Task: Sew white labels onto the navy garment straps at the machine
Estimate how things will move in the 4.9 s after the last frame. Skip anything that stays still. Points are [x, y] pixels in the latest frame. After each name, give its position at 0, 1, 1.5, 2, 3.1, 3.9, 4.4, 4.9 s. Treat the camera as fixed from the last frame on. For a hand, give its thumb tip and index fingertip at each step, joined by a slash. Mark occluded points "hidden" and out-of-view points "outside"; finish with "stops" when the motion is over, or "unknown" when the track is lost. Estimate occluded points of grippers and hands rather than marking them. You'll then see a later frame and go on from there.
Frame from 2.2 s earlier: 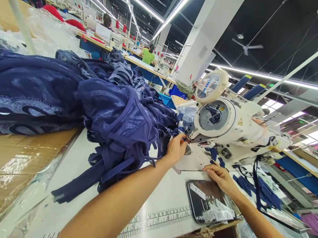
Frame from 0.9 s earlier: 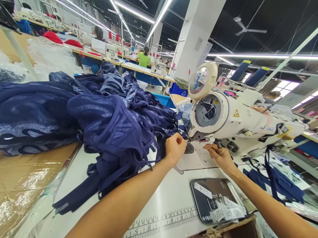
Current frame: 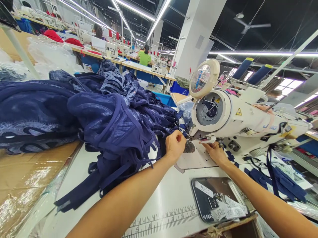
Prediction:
black scissors: [256, 163] [256, 163] [256, 163] [256, 163] [256, 163] [256, 163] [261, 162] [297, 169]
left hand: [181, 138]/[183, 141] [184, 140]/[186, 143] [205, 155]/[207, 154] [204, 157]/[203, 160] [209, 159]/[207, 164] [212, 158]/[209, 160] [204, 157]/[202, 162] [199, 157]/[200, 161]
right hand: [203, 143]/[203, 148] [204, 144]/[204, 149] [227, 179]/[221, 186] [236, 169]/[229, 175] [212, 166]/[207, 166] [271, 158]/[270, 156] [266, 154]/[267, 163] [298, 158]/[288, 157]

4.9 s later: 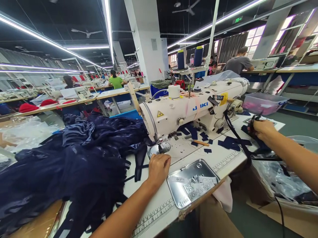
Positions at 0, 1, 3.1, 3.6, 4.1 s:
black scissors: [254, 124] [202, 168] [230, 131] stops
left hand: [167, 158]/[170, 161] [168, 157]/[170, 161] [162, 148]/[160, 150] [163, 147]/[161, 150] [164, 145]/[161, 149]
right hand: [249, 116]/[244, 118] [190, 155]/[191, 170] [163, 146]/[162, 147] stops

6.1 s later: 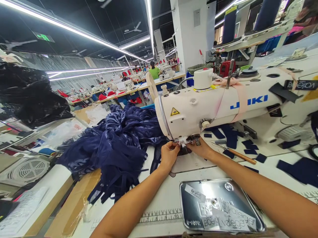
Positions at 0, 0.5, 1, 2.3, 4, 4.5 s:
left hand: [180, 146]/[179, 149] [180, 145]/[180, 149] [183, 154]/[186, 152] [178, 151]/[182, 150] stops

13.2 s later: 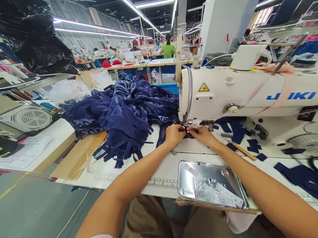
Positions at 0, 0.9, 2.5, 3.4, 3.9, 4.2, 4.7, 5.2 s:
right hand: [189, 131]/[186, 131] [189, 132]/[187, 133] [187, 131]/[188, 134] [187, 131]/[188, 134] [188, 132]/[187, 132] [191, 133]/[189, 136] [211, 129]/[214, 136] [188, 128]/[189, 131]

